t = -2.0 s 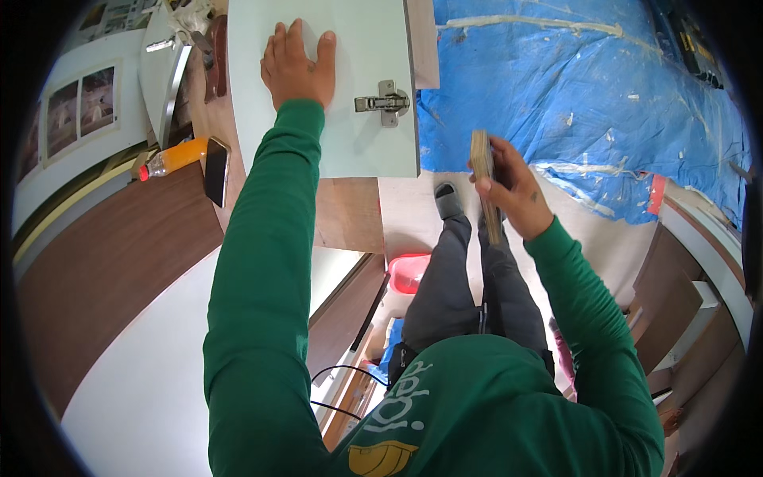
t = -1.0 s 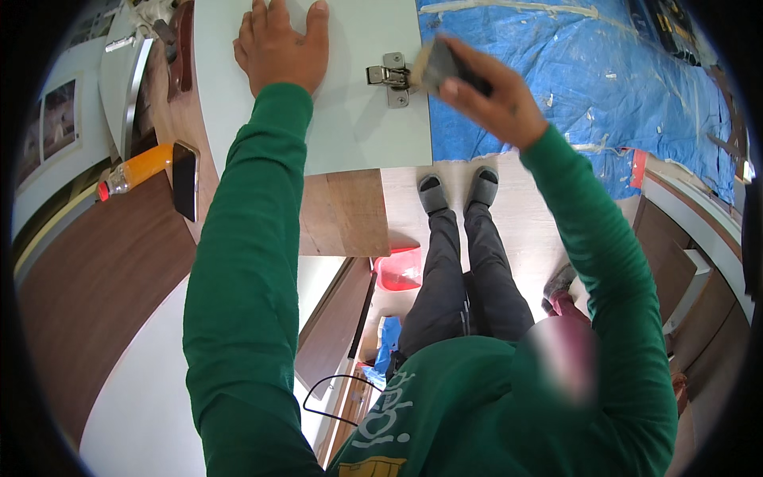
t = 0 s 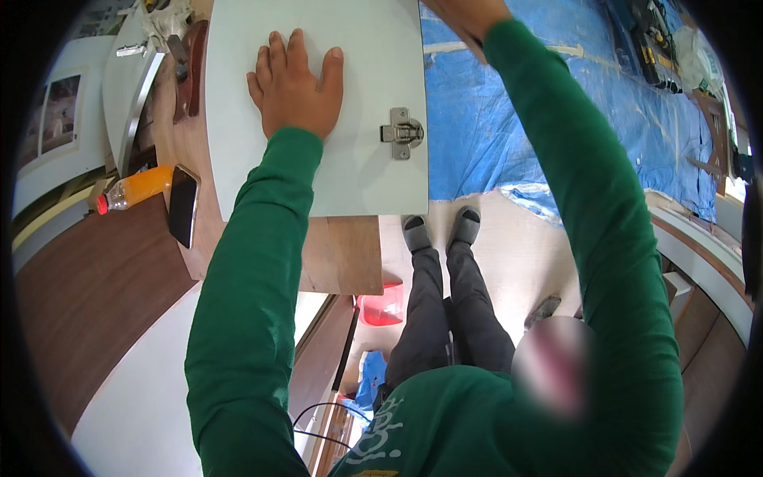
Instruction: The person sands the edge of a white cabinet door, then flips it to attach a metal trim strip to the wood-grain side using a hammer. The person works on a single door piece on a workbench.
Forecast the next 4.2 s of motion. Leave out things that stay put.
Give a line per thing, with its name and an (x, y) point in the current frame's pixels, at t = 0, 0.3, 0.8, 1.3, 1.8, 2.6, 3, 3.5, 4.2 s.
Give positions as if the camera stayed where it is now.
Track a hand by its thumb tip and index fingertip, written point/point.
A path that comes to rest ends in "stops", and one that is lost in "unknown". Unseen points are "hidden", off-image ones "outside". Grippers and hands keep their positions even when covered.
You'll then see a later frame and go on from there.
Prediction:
dark sanding block: (467, 36) (448, 112) (445, 55) (447, 37) (445, 89) (449, 148) (446, 169) (446, 165) (444, 155)
right hand: outside (431, 129)/(445, 80) (426, 67)/(438, 30) (422, 22)/(437, 11) (426, 104)/(426, 77) (430, 171)/(443, 121) (427, 202)/(439, 146) (427, 197)/(441, 146) (414, 144)/(445, 119)

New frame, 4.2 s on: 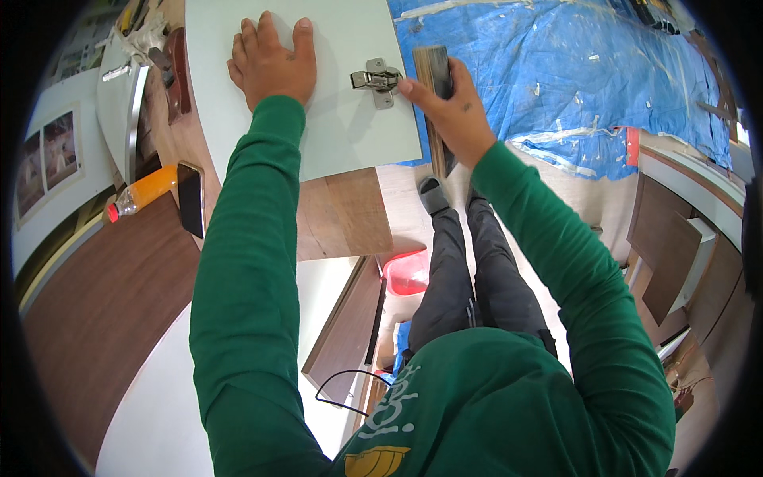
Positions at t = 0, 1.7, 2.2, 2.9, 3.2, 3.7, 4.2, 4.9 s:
dark sanding block: (436, 101) (433, 69) outside (400, 0) outside outside outside outside
left hand: (307, 26)/(265, 14) (311, 35)/(268, 23) (313, 32)/(272, 19) (295, 26)/(260, 16) outside unknown
right hand: (402, 92)/(433, 68) (408, 71)/(431, 19) outside (385, 6)/outside outside outside outside outside

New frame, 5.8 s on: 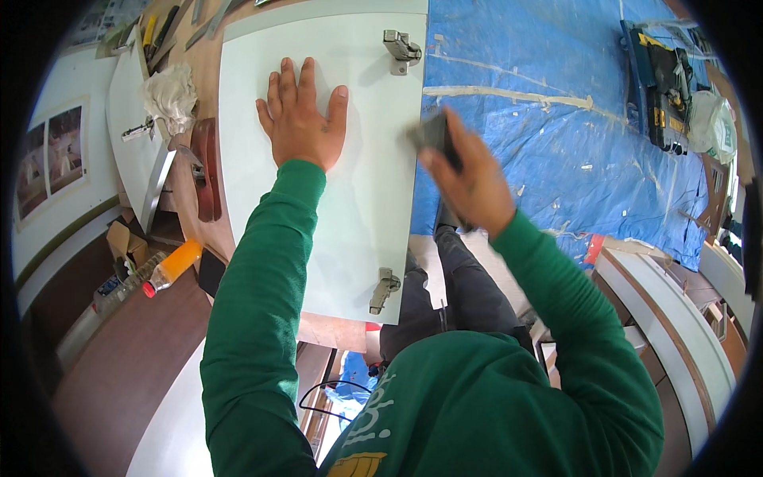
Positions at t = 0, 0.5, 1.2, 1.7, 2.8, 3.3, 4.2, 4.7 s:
dark sanding block: (442, 157) (452, 103) (425, 191) (442, 249) (439, 40) (449, 67) (437, 51) (466, 76)
right hand: (423, 152)/(450, 104) (430, 95)/(452, 53) (416, 205)/(418, 152) (434, 274)/(438, 210) outside (424, 43)/(457, 25) (427, 27)/(439, 2) (466, 35)/(458, 38)

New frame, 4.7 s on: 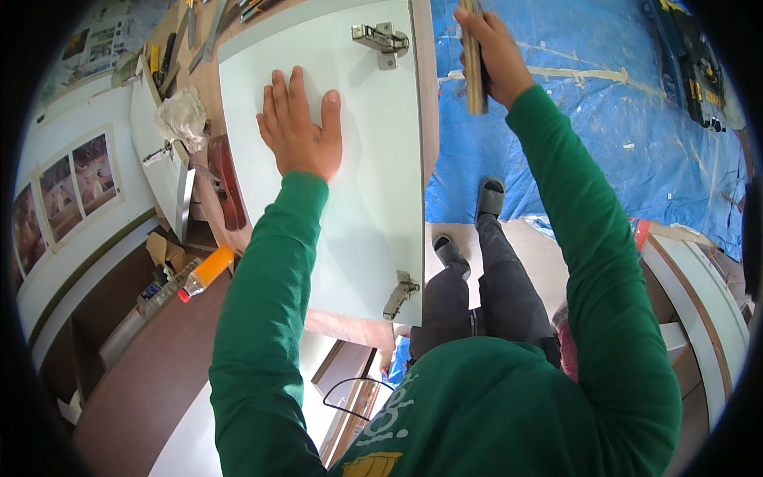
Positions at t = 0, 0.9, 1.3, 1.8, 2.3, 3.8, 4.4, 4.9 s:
dark sanding block: (473, 57) (579, 275) (562, 297) (519, 289) (432, 305) (549, 237) (613, 221) outside
left hand: (336, 97)/(297, 69) (466, 136)/(439, 82) (460, 226)/(446, 192) (415, 339)/(418, 327) (333, 245)/(307, 228) (340, 239)/(306, 223) (354, 233)/(320, 218) (297, 243)/(278, 249)
right hand: (461, 12)/(458, 18) (567, 270)/(580, 260) (548, 295)/(570, 276) (504, 287)/(519, 246) (421, 318)/(426, 277) (533, 237)/(550, 207) (601, 234)/(618, 210) outside

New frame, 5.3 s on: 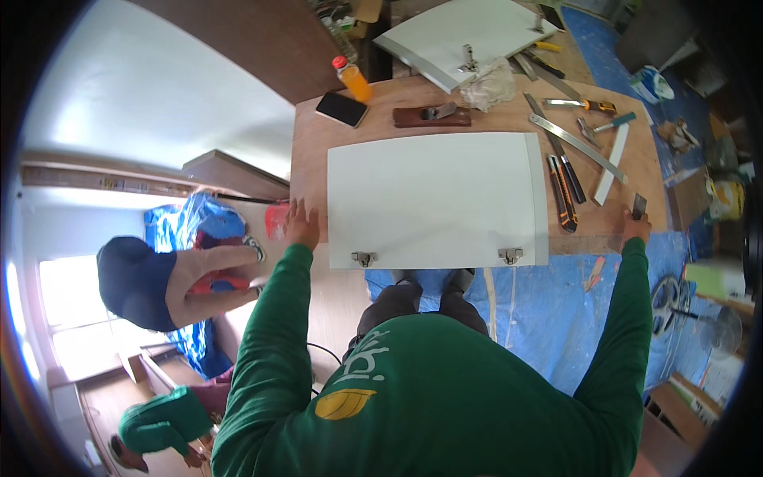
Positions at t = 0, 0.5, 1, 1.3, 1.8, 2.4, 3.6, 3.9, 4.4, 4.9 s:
left hand: (313, 209)/(301, 200) (341, 277)/(352, 282) (346, 263)/(343, 258) (340, 262)/(345, 259) (339, 248)/(344, 249) (369, 238)/(371, 249) (395, 316)/(396, 314) (414, 334)/(442, 321) (398, 315)/(413, 305) (331, 277)/(340, 279)
right hand: (626, 210)/(644, 213) (632, 188)/(632, 178) (557, 212)/(558, 200) (551, 214)/(561, 199) (551, 220)/(554, 237) (529, 304)/(529, 310) (524, 381)/(490, 330) (514, 331)/(508, 317) (528, 314)/(529, 320) (536, 312)/(539, 310)

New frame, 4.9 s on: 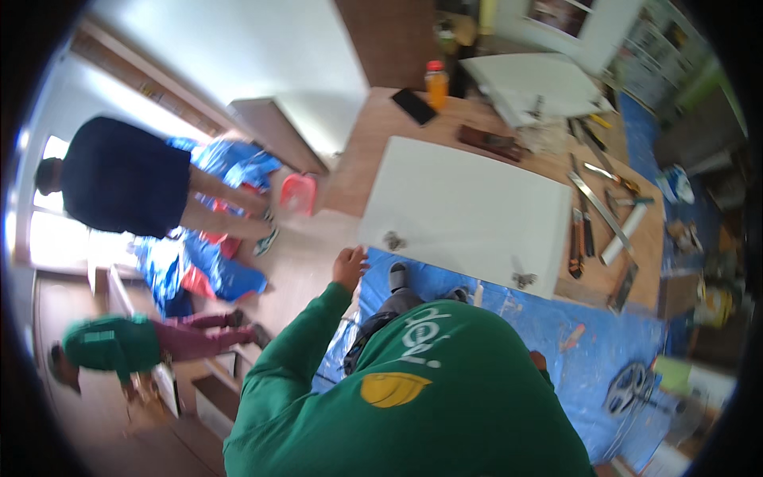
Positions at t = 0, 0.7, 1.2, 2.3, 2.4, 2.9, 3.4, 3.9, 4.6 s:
white cabinet door with hinges: (467, 215) (467, 215) (467, 215) (467, 215) (467, 215) (467, 215) (467, 215) (481, 213) (491, 205)
left hand: (358, 246)/(362, 253) (376, 236)/(381, 238) (374, 235)/(380, 235) (452, 208)/(455, 187) (470, 215)/(476, 192) (445, 160)/(439, 140) (379, 187)/(376, 182) (363, 204)/(361, 212) (390, 197)/(384, 167)
right hand: (520, 352)/(522, 353) (547, 356)/(550, 355) (553, 355)/(555, 355) (529, 356)/(531, 361) (531, 357)/(532, 362) (513, 384)/(513, 384) (544, 319)/(545, 321) (543, 286)/(556, 285) (558, 303)/(577, 287)

